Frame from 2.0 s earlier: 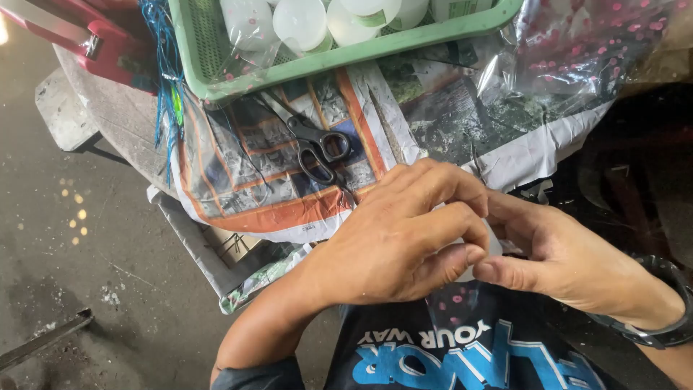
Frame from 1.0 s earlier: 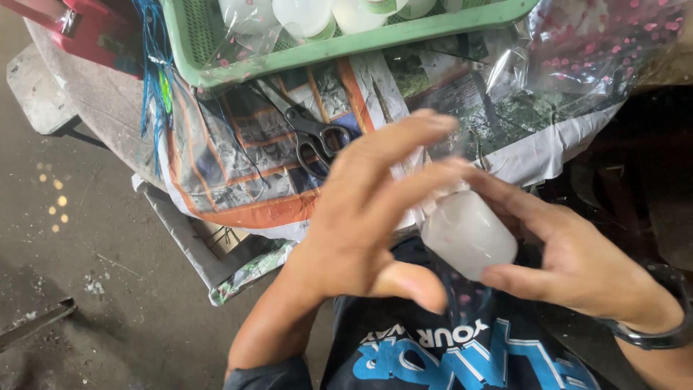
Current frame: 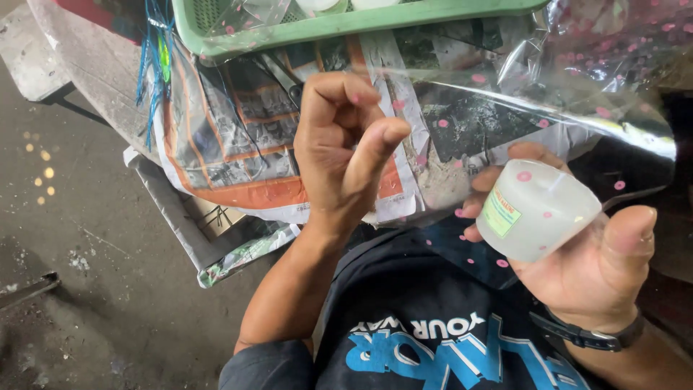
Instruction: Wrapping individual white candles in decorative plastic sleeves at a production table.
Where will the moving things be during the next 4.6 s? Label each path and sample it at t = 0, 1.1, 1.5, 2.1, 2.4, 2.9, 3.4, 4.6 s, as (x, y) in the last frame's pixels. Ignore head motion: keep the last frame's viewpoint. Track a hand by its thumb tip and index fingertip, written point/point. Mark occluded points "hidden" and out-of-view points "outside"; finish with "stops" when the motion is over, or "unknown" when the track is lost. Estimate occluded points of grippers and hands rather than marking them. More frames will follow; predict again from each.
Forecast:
white candle with green label: (535, 211) (494, 203) (508, 180) (492, 183) (500, 184) (516, 174) (512, 167) (536, 173)
clear pink-dotted plastic sheet: (525, 168) (512, 154) (536, 123) (537, 116) (553, 115) (564, 119) (550, 115) (524, 145)
left hand: (402, 124)/(367, 105) (509, 99)/(454, 13) (481, 159)/(453, 57) (464, 136)/(460, 97) (479, 155)/(483, 116) (477, 194)/(454, 195) (482, 201)/(453, 201) (85, 1)/(102, 43)
right hand: (647, 219)/(510, 152) (512, 226)/(470, 145) (521, 193)/(499, 147) (524, 204)/(488, 145) (498, 222)/(475, 163) (505, 208)/(507, 141) (503, 206)/(506, 130) (548, 206)/(527, 142)

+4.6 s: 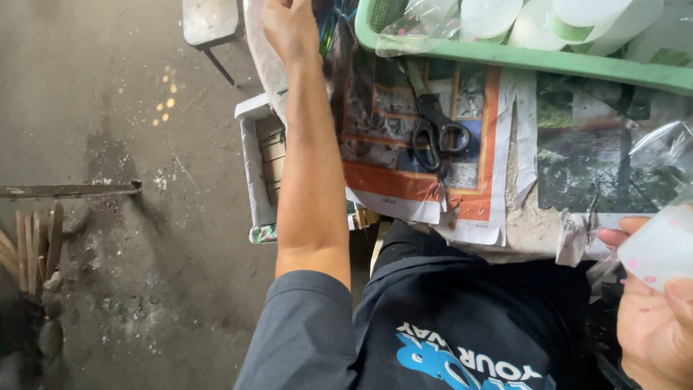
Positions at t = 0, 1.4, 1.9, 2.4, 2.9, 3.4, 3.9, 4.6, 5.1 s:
white candle with green label: (663, 249) (650, 253) (653, 227) (538, 171) (522, 186) (517, 187) (514, 186) (530, 176) (534, 174)
clear pink-dotted plastic sheet: (658, 217) (679, 203) (661, 187) (549, 162) (528, 187) (524, 186) (522, 186) (539, 178) (542, 176)
left hand: outside/(299, 15) (639, 278)/(578, 203) (612, 242)/(647, 215) (545, 205)/(513, 149) (399, 58)/(367, 53) outside/(259, 14) outside/(304, 25) (499, 205)/(517, 205) (517, 204)/(538, 202)
right hand: (669, 284)/(659, 216) (671, 288)/(609, 233) (604, 255)/outside (553, 223)/(601, 153) (503, 214)/(551, 154) (506, 211)/(546, 159) (504, 211)/(542, 159) (509, 227)/(569, 150) (525, 207)/(564, 146)

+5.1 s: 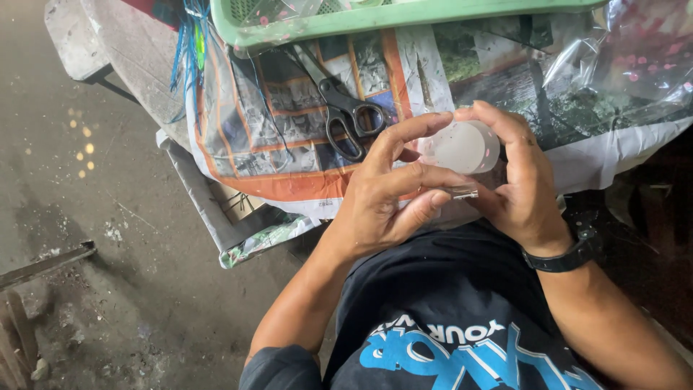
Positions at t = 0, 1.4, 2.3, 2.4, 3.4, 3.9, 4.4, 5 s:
white candle with green label: (455, 149) (464, 147) (473, 146) (472, 145) (451, 150) (445, 156) (442, 161) (460, 160)
clear pink-dotted plastic sheet: (463, 149) (468, 147) (475, 147) (474, 145) (451, 149) (445, 156) (444, 161) (460, 160)
left hand: (441, 195)/(465, 182) (463, 180)/(472, 167) (476, 167)/(470, 169) (471, 162)/(467, 172) (436, 97)/(435, 95) (467, 258)/(463, 187) (470, 278)/(452, 195) outside/(105, 3)
right hand: (457, 184)/(480, 107) (466, 178)/(477, 110) (465, 182)/(478, 102) (463, 175)/(470, 122) (445, 174)/(459, 122) (452, 197)/(456, 121) (450, 197)/(457, 126) (438, 192)/(490, 119)

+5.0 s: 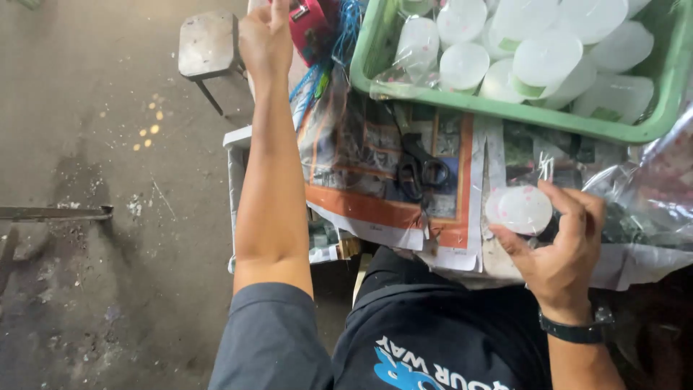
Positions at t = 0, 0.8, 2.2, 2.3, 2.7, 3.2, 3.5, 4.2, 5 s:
white candle with green label: (519, 210) (516, 212) (516, 207) (516, 205) (523, 208) (524, 212) (517, 214) (514, 208) (537, 221)
clear pink-dotted plastic sheet: (519, 210) (515, 212) (514, 208) (514, 205) (522, 208) (523, 213) (516, 215) (514, 209) (541, 222)
left hand: outside/(291, 30) (302, 56)/(306, 59) (524, 239)/(537, 217) (533, 230)/(536, 215) (538, 212)/(536, 210) (553, 186)/(546, 186) (546, 178)/(543, 179) (532, 283)/(536, 219) (547, 258)/(561, 181)
right hand: (493, 231)/(550, 186) (503, 231)/(545, 179) (528, 224)/(536, 176) (528, 220)/(537, 177) (524, 224)/(544, 173) (509, 222)/(540, 186) (508, 222)/(543, 201) (522, 212)/(528, 179) (547, 248)/(584, 198)

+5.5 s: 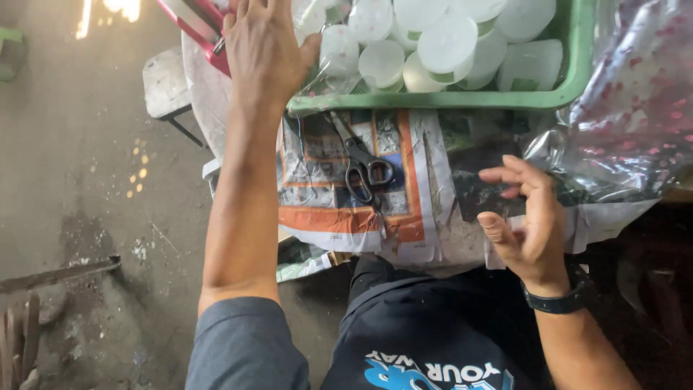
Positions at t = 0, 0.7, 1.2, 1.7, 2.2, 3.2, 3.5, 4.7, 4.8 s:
white candle with green label: (305, 17) (302, 32) stops
white candle with green label: (381, 64) (376, 51) (449, 204) (452, 201) (450, 205) (447, 205) (475, 224) (489, 234) (490, 240)
clear pink-dotted plastic sheet: hidden hidden hidden (673, 105) outside (481, 176) (488, 186) (473, 202) (460, 202)
left hand: (318, 37)/outside (383, 73)/(373, 18) (444, 231)/(450, 175) (448, 227)/(453, 179) (453, 235)/(453, 181) (377, 155)/(386, 155) (385, 174)/(385, 174) (384, 159)/(385, 161) (360, 150)/(363, 149)
right hand: (483, 219)/(509, 161) (485, 209)/(510, 164) outside outside outside (445, 249)/(466, 175) (489, 235)/(473, 192) (510, 258)/(488, 204) (512, 262)/(484, 204)

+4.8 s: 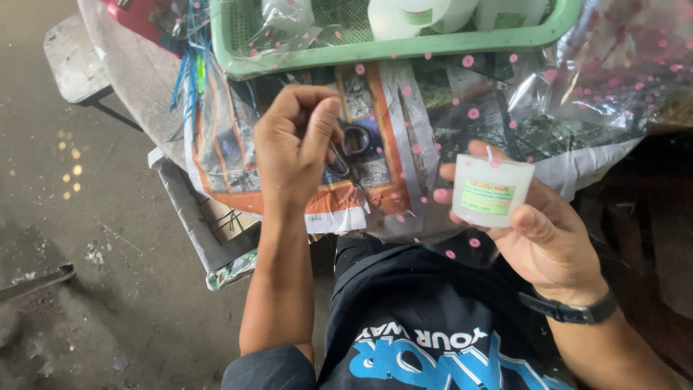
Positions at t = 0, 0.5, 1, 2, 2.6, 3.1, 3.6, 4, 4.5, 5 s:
white candle with green label: (491, 191) (502, 211) (494, 214) (463, 241) (471, 238) (488, 224) (556, 263) (546, 238) (535, 225) (535, 189)
clear pink-dotted plastic sheet: (455, 152) (488, 178) (485, 181) (458, 280) (464, 280) (482, 237) (566, 237) (556, 189) (576, 179) (602, 120)
left hand: (330, 102)/(334, 100) (54, 21)/(52, 3) unknown
right hand: (519, 212)/(477, 151) (530, 228)/(482, 172) (519, 234)/(474, 174) (472, 263)/(437, 237) (477, 260)/(453, 225) (529, 253)/(467, 176) (610, 302)/(512, 196) (600, 282)/(514, 182) (588, 261)/(501, 180) (544, 213)/(512, 147)

